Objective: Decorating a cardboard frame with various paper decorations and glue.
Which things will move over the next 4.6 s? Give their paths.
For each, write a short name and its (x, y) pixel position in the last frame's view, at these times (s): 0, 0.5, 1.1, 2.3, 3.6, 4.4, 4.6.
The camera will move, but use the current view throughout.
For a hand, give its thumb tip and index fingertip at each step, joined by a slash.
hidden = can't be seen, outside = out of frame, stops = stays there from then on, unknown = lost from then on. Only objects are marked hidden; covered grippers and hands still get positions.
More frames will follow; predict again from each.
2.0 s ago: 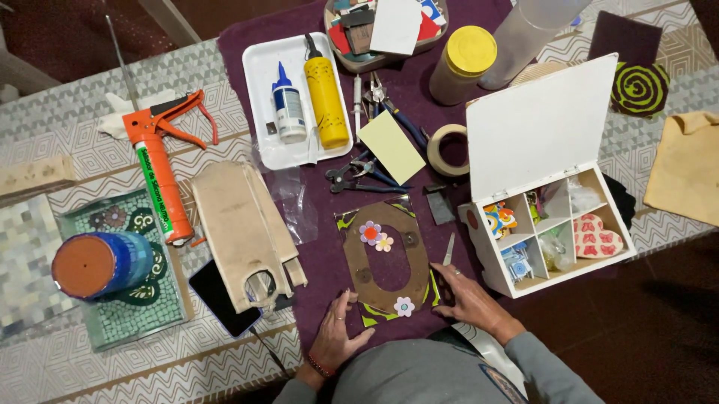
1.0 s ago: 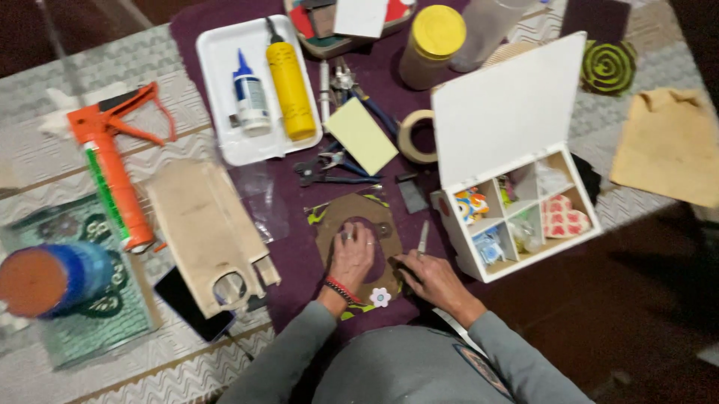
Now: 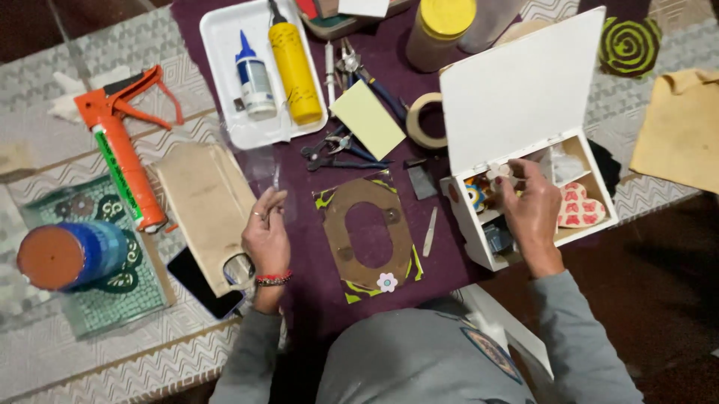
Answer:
pair of small paper flowers: (500, 174) (484, 186) (485, 180) (473, 193) stops
pale yellow rectangular sheet: (367, 120) (367, 120) (367, 120) (367, 120) (309, 94) (287, 200) (287, 182)
blue-handled tile nippers: (337, 154) (337, 154) (337, 154) (337, 154) (337, 154) (359, 137) (364, 133)
left hand: (276, 215)/(271, 189) (372, 296)/(367, 270) (395, 286)/(385, 254) (388, 262)/(379, 234) (269, 100)/(267, 98) (282, 232)/(255, 220) (288, 212)/(265, 204)
right hand: (504, 182)/(513, 163) (484, 195)/(490, 184) (488, 192)/(491, 178) (423, 297)/(394, 270) (401, 187)/(394, 174) (331, 160)/(319, 143) (333, 158)/(325, 142)

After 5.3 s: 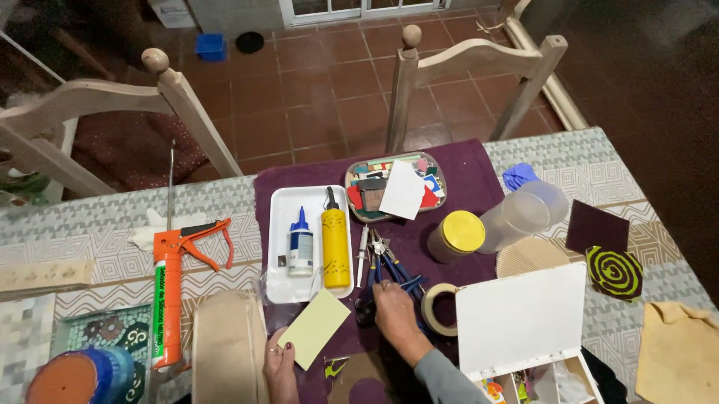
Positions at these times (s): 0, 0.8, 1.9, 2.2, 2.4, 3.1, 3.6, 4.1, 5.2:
pale yellow rectangular sheet: (315, 328) (329, 329) (350, 329) stops
white angular sheet: (402, 190) (400, 181) (315, 327) (324, 324) (334, 332) (337, 330) (340, 323) stops
brown and gray sandpaper piece: (372, 194) (372, 194) (372, 194) (372, 194) (372, 194) (376, 176) (334, 272) hidden hidden
left hand: (292, 349)/(287, 329) (297, 331)/(292, 327) (260, 325)/(251, 306) (278, 307)/(281, 286) (311, 280)/(316, 261) (380, 197)/(381, 177) (336, 304)/(342, 279) (341, 338)/(326, 315) (374, 169)/(380, 168)
right hand: (385, 297)/(379, 292) (391, 173)/(419, 164) (318, 356)/(294, 318) (319, 356)/(292, 331) (315, 370)/(305, 357) (353, 317)/(350, 314) (395, 222)/(394, 208) (408, 163)/(399, 157) (386, 169)/(394, 168)

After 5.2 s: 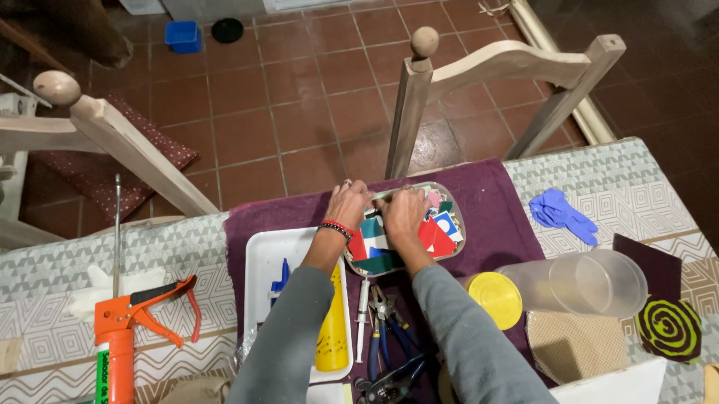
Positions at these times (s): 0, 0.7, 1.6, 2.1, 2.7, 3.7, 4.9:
red angular tile piece: (428, 233) (409, 232) (405, 211) (337, 230) (389, 231) (439, 232) (443, 238)
left hand: (363, 204)/(371, 203) (384, 233)/(385, 225) (395, 213)/(385, 206) (331, 234)/(315, 231) (381, 235)/(367, 229) (389, 204)/(388, 208) (389, 201)/(387, 206)
right hand: (378, 203)/(387, 202) (419, 234)/(404, 217) (402, 200)/(400, 185) (404, 222)/(401, 220) (398, 215)/(396, 214) (426, 223)/(423, 209) (437, 216)/(430, 210)

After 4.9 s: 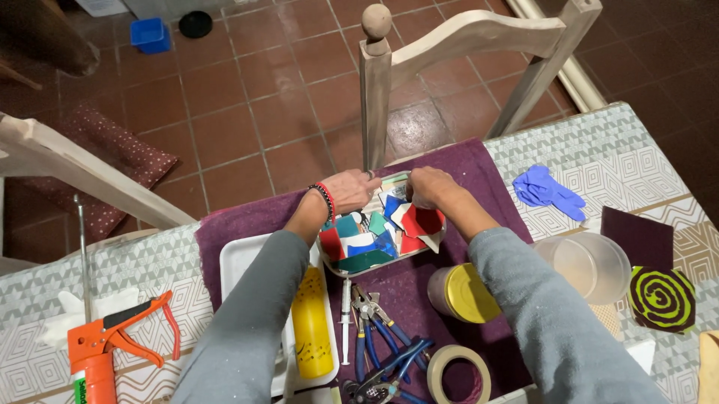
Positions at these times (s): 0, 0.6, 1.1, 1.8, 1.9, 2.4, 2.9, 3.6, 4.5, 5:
small cream square tile: hidden hidden hidden hidden hidden hidden (356, 205) (330, 353) outside outside
left hand: (366, 187)/(365, 193) (374, 183)/(367, 195) (369, 192)/(366, 195) (311, 271)/(318, 264) (324, 309)/(335, 301) (355, 391)/(353, 382) (328, 333)/(327, 318) outside outside outside
right hand: (418, 198)/(411, 192) (409, 197)/(405, 193) (407, 196)/(402, 193) (369, 195)/(374, 194) (363, 195)/(373, 196) (362, 196)/(367, 197) (369, 204)/(367, 208) (351, 337)/(335, 334) outside outside

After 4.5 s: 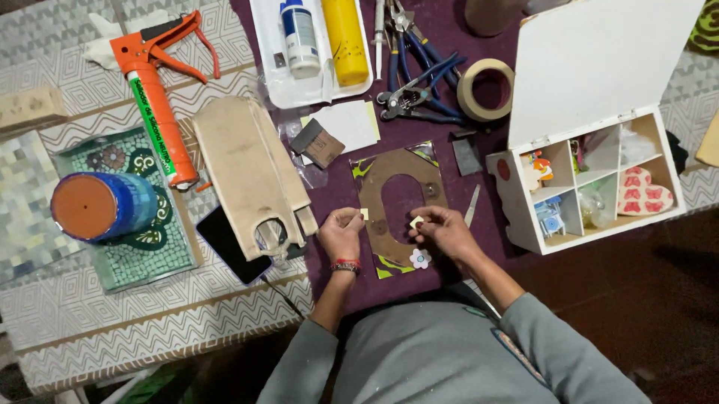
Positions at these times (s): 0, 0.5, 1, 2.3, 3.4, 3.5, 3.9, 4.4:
small cream square tile: (364, 214) (367, 213) (366, 206) (367, 199) stops
small cream square tile: (416, 222) (401, 207) (391, 208) (380, 219) stops
left hand: (361, 220)/(356, 211) (366, 228)/(356, 207) (368, 216)/(342, 193) (367, 211)/(347, 195) (367, 211)/(349, 196) (366, 211)/(348, 196) (367, 211)/(349, 196) (364, 230)/(354, 213)
right hand: (420, 226)/(415, 214) (399, 212)/(391, 203) (393, 213)/(393, 202) (385, 212)/(372, 201) (385, 213)/(371, 201) (385, 213)/(371, 201) (385, 211)/(377, 200) (391, 227)/(390, 221)

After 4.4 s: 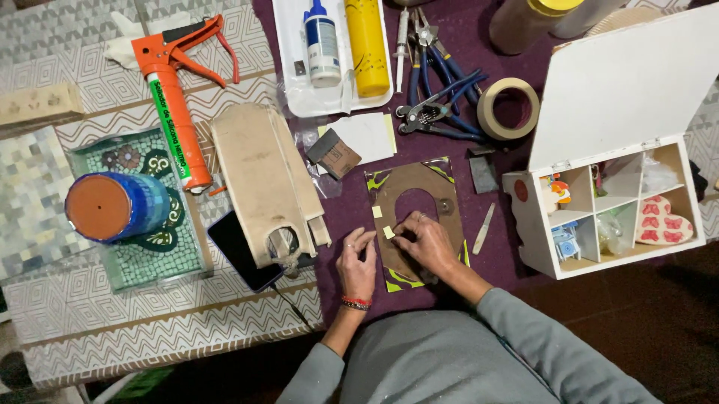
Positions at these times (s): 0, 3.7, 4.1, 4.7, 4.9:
left hand: (372, 244)/(363, 226) outside outside (441, 16)/(438, 23) (418, 10)/(415, 11)

